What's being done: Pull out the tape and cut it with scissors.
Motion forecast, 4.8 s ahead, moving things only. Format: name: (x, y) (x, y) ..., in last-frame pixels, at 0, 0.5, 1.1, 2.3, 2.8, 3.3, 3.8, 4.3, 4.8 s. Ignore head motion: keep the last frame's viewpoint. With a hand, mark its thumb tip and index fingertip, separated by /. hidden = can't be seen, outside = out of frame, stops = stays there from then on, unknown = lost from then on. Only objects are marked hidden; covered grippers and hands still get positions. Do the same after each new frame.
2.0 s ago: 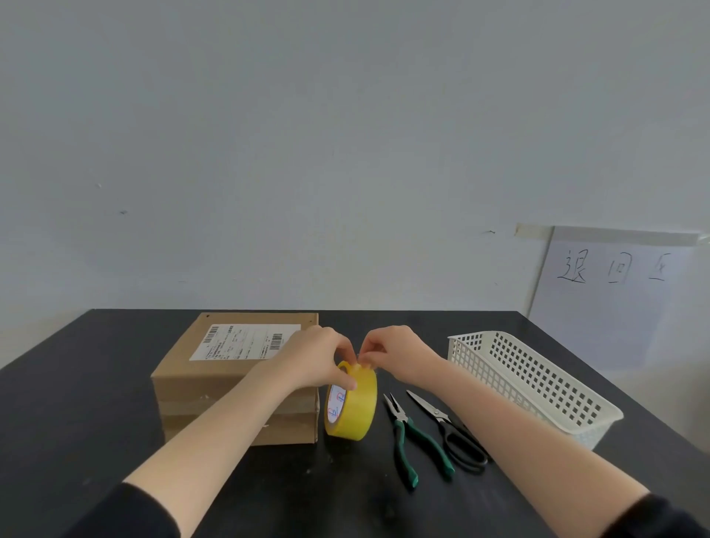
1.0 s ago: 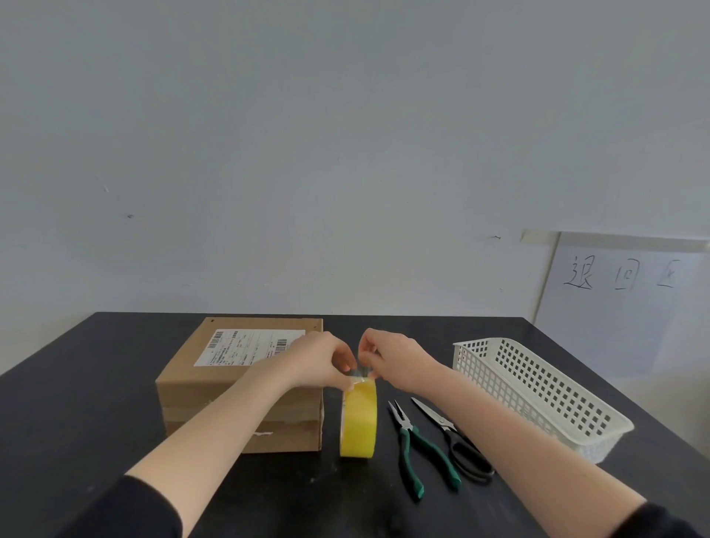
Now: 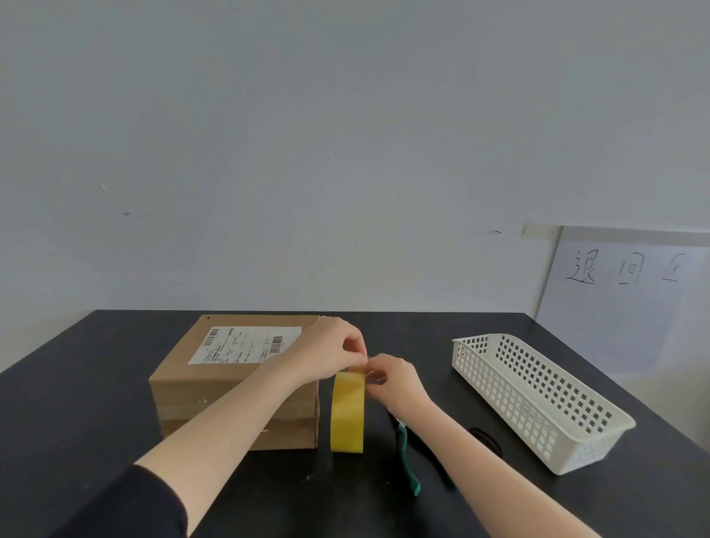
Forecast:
left hand: (369, 356)/(366, 358) (362, 353)/(360, 357) (367, 332)/(367, 336) (367, 317)/(366, 322) (378, 284)/(375, 286) (376, 284)/(374, 285) (372, 284)/(369, 286) (371, 293)/(369, 295) (369, 253)/(367, 253)
right hand: (357, 382)/(351, 371) (357, 382)/(353, 381) (358, 386)/(360, 389) (354, 387)/(351, 390) (362, 398)/(369, 400) (359, 400)/(367, 386) (365, 385)/(365, 370) (365, 384)/(364, 377) (368, 388)/(372, 386)

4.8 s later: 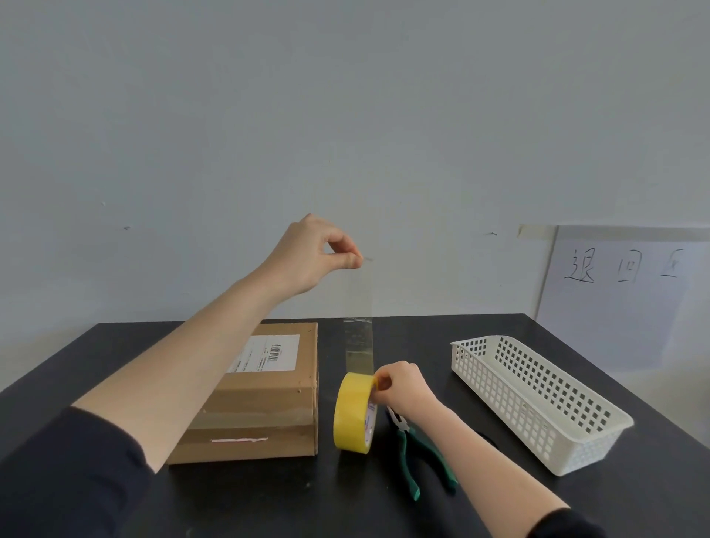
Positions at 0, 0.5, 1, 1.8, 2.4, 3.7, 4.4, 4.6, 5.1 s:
yellow tape roll: (355, 413) (355, 420) (365, 453) (375, 471) (359, 470) (349, 460) (353, 457) (353, 457) (330, 429)
black-handled scissors: (476, 445) (476, 445) (476, 445) (461, 444) (465, 371) (421, 322) (422, 322) (422, 322) (430, 351)
right hand: (367, 394)/(370, 392) (367, 398)/(369, 389) (411, 406)/(411, 359) (475, 455)/(477, 429) (453, 392)/(467, 366) (411, 341)/(428, 307) (416, 345)/(434, 312) (415, 346)/(434, 313) (420, 368)/(442, 345)

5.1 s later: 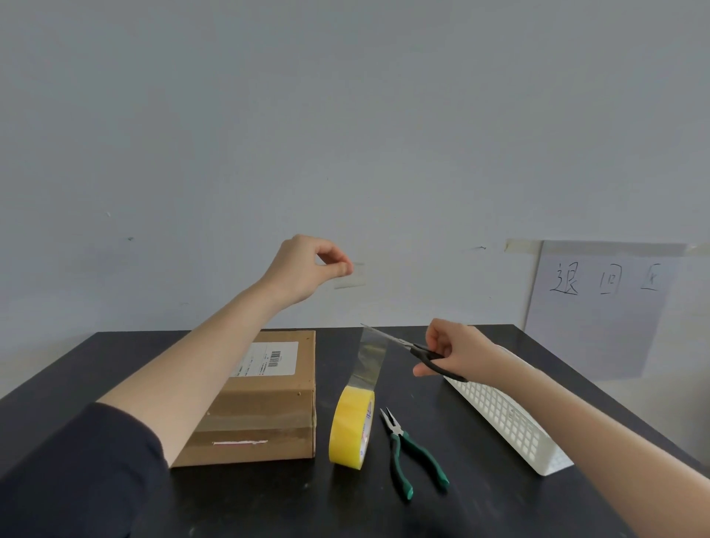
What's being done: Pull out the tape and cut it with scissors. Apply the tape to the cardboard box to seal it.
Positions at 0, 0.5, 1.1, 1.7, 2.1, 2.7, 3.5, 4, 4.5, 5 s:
black-handled scissors: (422, 354) (418, 406) (408, 418) (410, 419) (414, 416) (418, 421) (414, 427) stops
piece of clear tape: (349, 275) (333, 312) (326, 331) (322, 338) (323, 340) (322, 342) (315, 357) (307, 363) (311, 362) (306, 377)
left hand: (351, 265)/(349, 267) (335, 301)/(334, 304) (325, 319)/(325, 323) (320, 326)/(320, 329) (320, 329)/(320, 331) (320, 331)/(319, 334) (316, 344)/(316, 347) (308, 347)/(309, 352) (313, 348)/(312, 353) (306, 361)/(306, 366)
right hand: (413, 372)/(434, 350) (432, 426)/(434, 404) (415, 447)/(420, 419) (431, 441)/(421, 419) (438, 433)/(427, 418) (440, 437)/(433, 425) (330, 351)/(326, 364) (310, 381)/(308, 372) (307, 379)/(307, 376) (308, 394)/(310, 388)

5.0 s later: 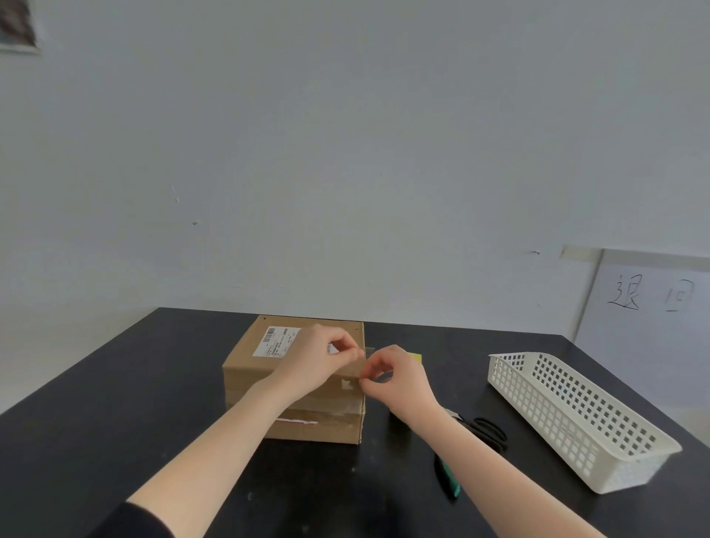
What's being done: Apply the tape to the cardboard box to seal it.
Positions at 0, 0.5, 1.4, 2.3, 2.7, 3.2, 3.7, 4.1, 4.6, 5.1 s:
yellow tape roll: (414, 362) (414, 362) (414, 362) (414, 362) (414, 362) (414, 362) (414, 362) (414, 362) (414, 362) (411, 379)
black-handled scissors: (474, 428) (474, 428) (474, 428) (474, 428) (474, 428) (474, 428) (474, 428) (474, 428) (474, 428) (477, 401)
left hand: (363, 349)/(362, 354) (364, 352)/(359, 352) (364, 381)/(357, 334) (359, 384)/(351, 374) (364, 381)/(364, 361) (378, 366)/(367, 361) (373, 352)/(366, 357) (375, 351)/(364, 352) (378, 345)/(365, 339) (420, 346)/(424, 341)
right hand: (361, 381)/(362, 376) (346, 377)/(361, 366) (361, 358)/(359, 356) (355, 356)/(364, 351) (362, 354)/(362, 361) (403, 340)/(395, 354) (412, 345)/(403, 357) (424, 347)/(415, 359) (459, 374)/(457, 379) (468, 429)/(465, 408)

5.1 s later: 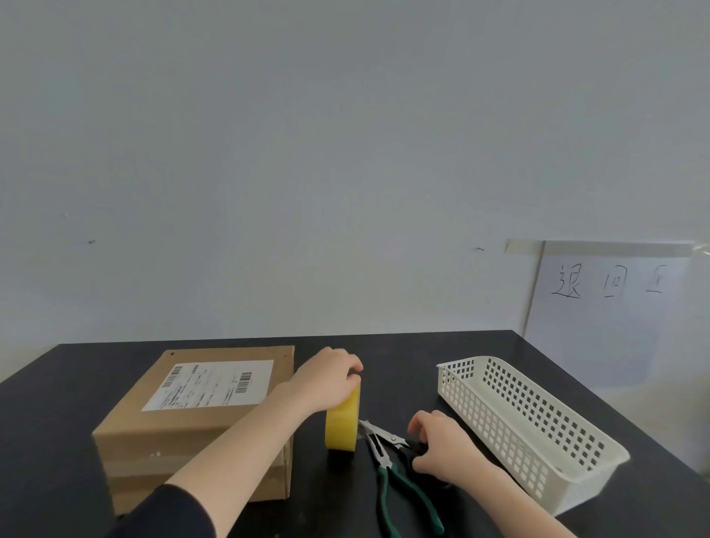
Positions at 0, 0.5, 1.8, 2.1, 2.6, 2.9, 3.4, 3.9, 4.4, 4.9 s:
yellow tape roll: (343, 414) (344, 417) (338, 445) (336, 447) (335, 444) (334, 446) (330, 450) (326, 459) (337, 451) (337, 453)
black-handled scissors: (407, 448) (410, 445) (431, 446) (430, 447) (432, 455) stops
left hand: (357, 369)/(363, 361) (356, 379)/(364, 375) (360, 409)/(364, 394) (359, 410)/(365, 395) (360, 413)/(363, 394) (361, 417)/(361, 397) (357, 423)/(358, 404) (363, 401)/(347, 393) (361, 410)/(359, 379) (366, 393)/(355, 393)
right hand: (414, 458)/(411, 433) (417, 454)/(423, 428) (433, 439)/(434, 428) (429, 440)/(433, 435) (366, 435)/(362, 416) (365, 431)/(356, 420) (366, 414)/(363, 416) (372, 393)/(369, 389) (356, 382)/(363, 361) (353, 369)/(367, 364)

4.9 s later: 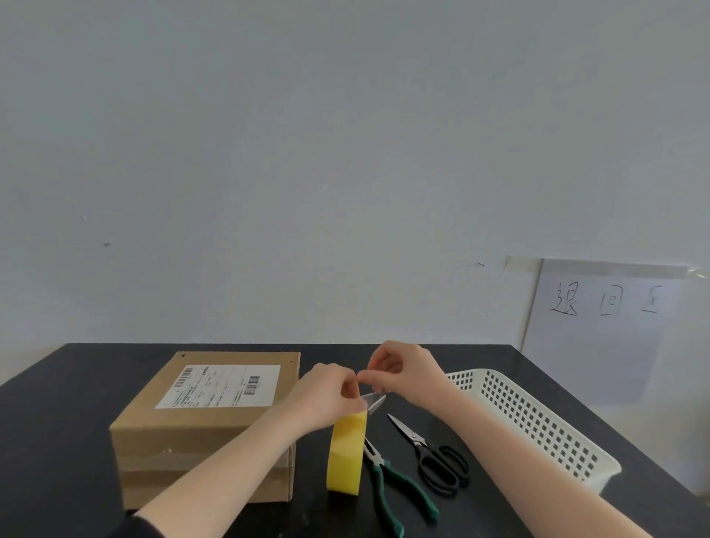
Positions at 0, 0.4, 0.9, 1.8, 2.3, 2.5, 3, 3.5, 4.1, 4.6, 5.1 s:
black-handled scissors: (429, 455) (429, 455) (429, 455) (429, 455) (429, 455) (429, 455) (430, 454) (442, 407) (436, 398) (399, 391) (404, 400)
left hand: (369, 400)/(359, 399) (374, 398)/(366, 396) (366, 374)/(365, 382) (355, 341)/(354, 352) (360, 339)/(354, 353) (360, 338)/(357, 346) (362, 339)/(361, 338) (362, 332)/(362, 341) (360, 332)/(357, 341) (357, 334)/(354, 343) (349, 318)/(351, 329)
right hand: (358, 376)/(371, 372) (382, 423)/(367, 403) (353, 419)/(345, 407) (350, 432)/(361, 439) (375, 429)/(378, 410) (416, 436)/(416, 418) (443, 461)/(443, 438) (436, 421)/(441, 388) (420, 428)/(434, 379) (386, 415)/(399, 374) (393, 423)/(409, 386)

